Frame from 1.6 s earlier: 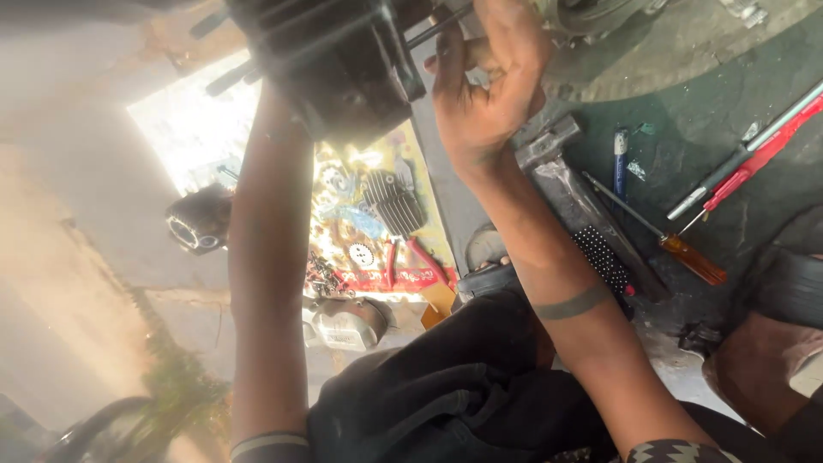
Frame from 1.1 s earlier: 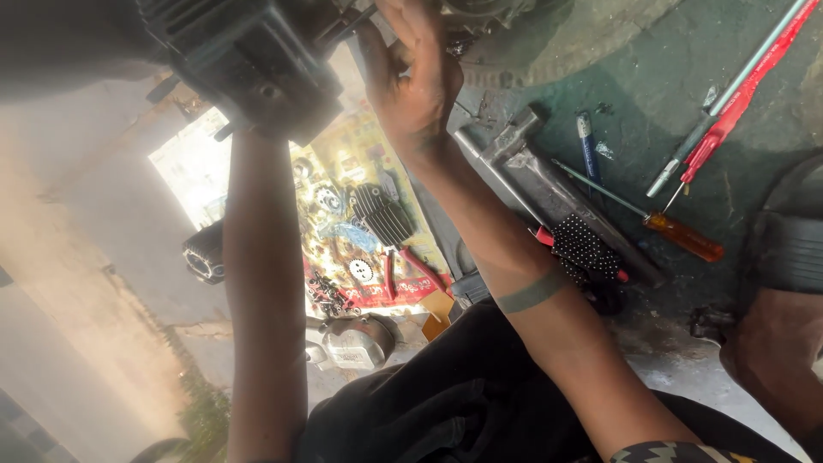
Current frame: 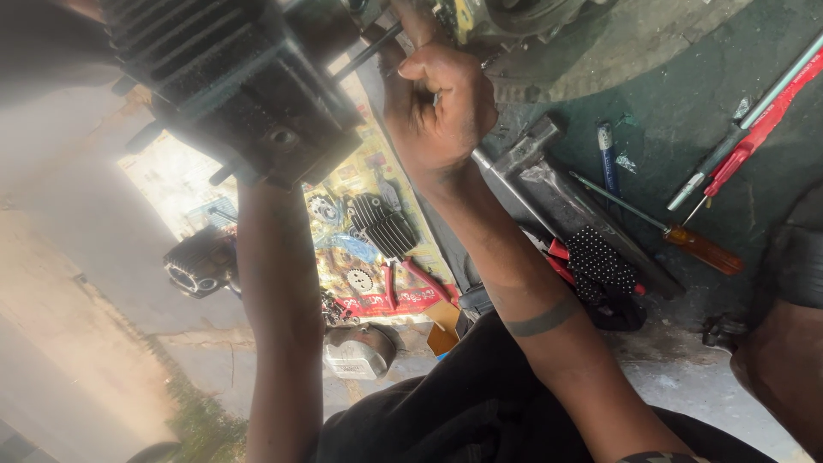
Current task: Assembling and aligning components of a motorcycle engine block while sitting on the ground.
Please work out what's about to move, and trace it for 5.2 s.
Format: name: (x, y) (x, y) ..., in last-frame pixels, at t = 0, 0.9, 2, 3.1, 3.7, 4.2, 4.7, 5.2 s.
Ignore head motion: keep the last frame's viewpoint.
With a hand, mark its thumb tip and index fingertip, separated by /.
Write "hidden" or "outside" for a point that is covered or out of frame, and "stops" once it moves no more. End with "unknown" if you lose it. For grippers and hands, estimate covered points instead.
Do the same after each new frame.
black finned cylinder block: (238, 80) (295, 106) (271, 108) (277, 110) (289, 121) (292, 130) stops
left hand: (242, 161)/(305, 129) (181, 44)/outside (330, 185)/(190, 56) (351, 191)/(208, 62) (348, 204)/(204, 66) (347, 203)/(195, 73) (343, 211)/(208, 74) (351, 210)/(200, 72)
right hand: (395, 44)/(418, 56) (389, 148)/(400, 74) (396, 74)/(384, 38) (410, 75)/(388, 68) (412, 53)/(366, 42) (408, 63)/(370, 50) (401, 70)/(360, 58) (397, 71)/(365, 50)

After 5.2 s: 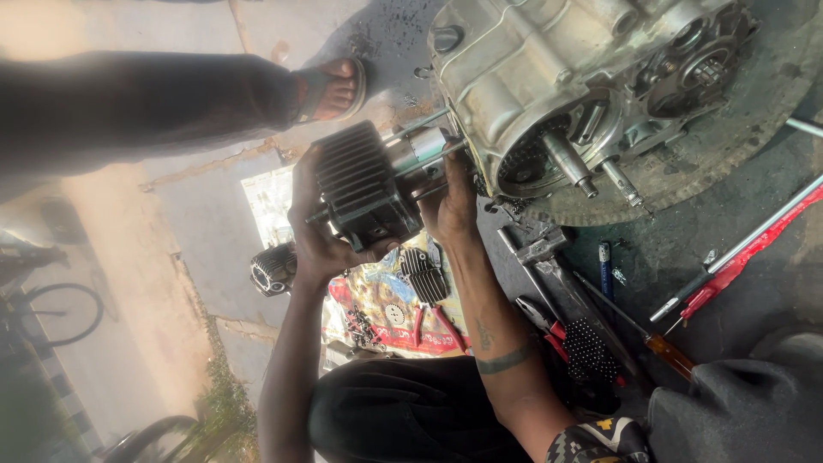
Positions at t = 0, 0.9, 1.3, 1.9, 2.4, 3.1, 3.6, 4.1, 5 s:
black finned cylinder block: (366, 186) (368, 191) (398, 181) (353, 188) (343, 193) (353, 182) (382, 185) (380, 212) (390, 214)
left hand: (395, 250)/(324, 144) (238, 170)/(319, 113) (300, 115)/(413, 99) (282, 181)/(400, 116) (292, 176)/(386, 103) (277, 165)/(385, 111) (310, 128)/(387, 128) (356, 297)/(301, 173) (400, 282)/(332, 173)
right hand: (449, 158)/(429, 137) (457, 160)/(432, 127) (468, 156)/(440, 140) (337, 239)/(433, 145) (323, 235)/(391, 150) (457, 183)/(480, 177) (454, 186)/(433, 157) (462, 174)/(432, 167) (469, 178)/(434, 173)

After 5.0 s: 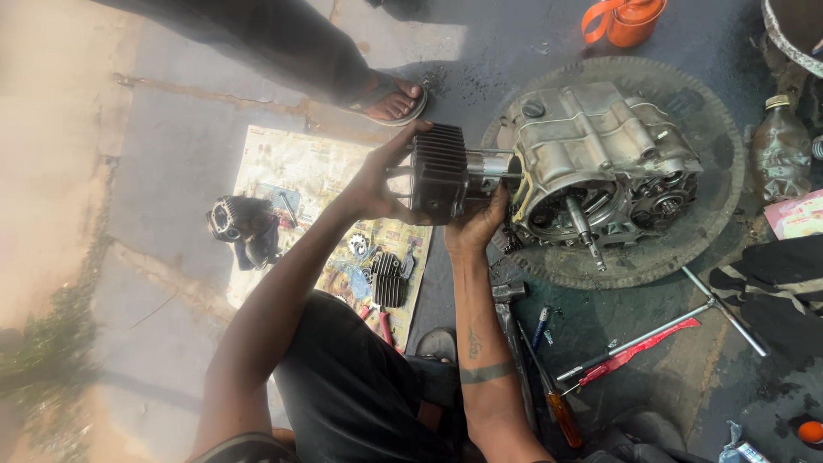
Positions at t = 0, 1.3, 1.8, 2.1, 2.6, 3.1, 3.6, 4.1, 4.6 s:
black finned cylinder block: (440, 174) (436, 169) (433, 174) (430, 171) (429, 169) (430, 180) (431, 172) (418, 145) (394, 145)
left hand: (427, 222)/(425, 120) (434, 223)/(419, 112) (428, 197)/(427, 119) (431, 195)/(425, 121) (419, 187)/(412, 105) (378, 104)/(463, 145) (372, 104)/(470, 133) (402, 114)/(466, 125) (363, 112)/(450, 107)
right hand: (502, 181)/(480, 166) (500, 180)/(482, 165) (496, 181)/(481, 163) (495, 183)/(478, 166) (493, 183)/(474, 166) (501, 192)/(481, 169) (484, 193)/(474, 182) (370, 166)/(467, 140) (371, 175)/(434, 125)

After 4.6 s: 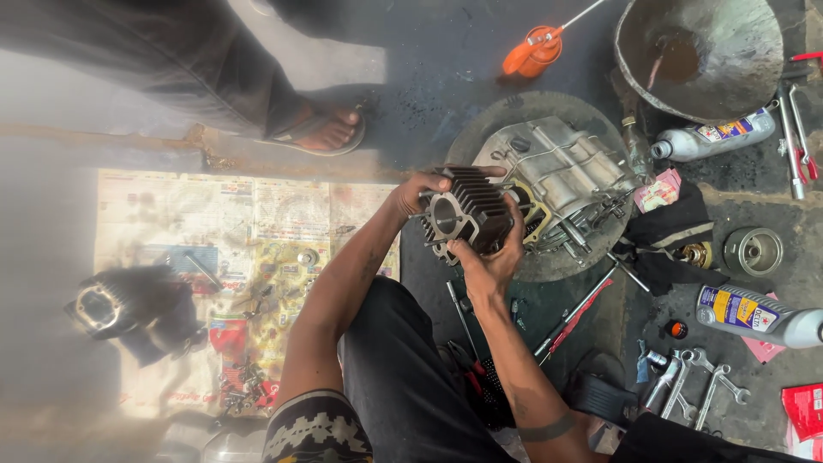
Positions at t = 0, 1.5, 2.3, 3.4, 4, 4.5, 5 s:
black finned cylinder block: (465, 212) (503, 229) (488, 235) (480, 233) (481, 234) (489, 234) (497, 238)
left hand: (446, 187)/(498, 172) (506, 251)/(475, 171) (514, 268)/(433, 196) (508, 266)/(456, 189) (512, 269)/(457, 190) (512, 275)/(463, 192) (505, 273)/(464, 195)
right hand: (453, 244)/(502, 192) (511, 267)/(530, 226) (522, 231)/(502, 218) (517, 228)/(497, 217) (518, 230)/(493, 221) (520, 234)/(498, 223) (529, 236)/(510, 226)

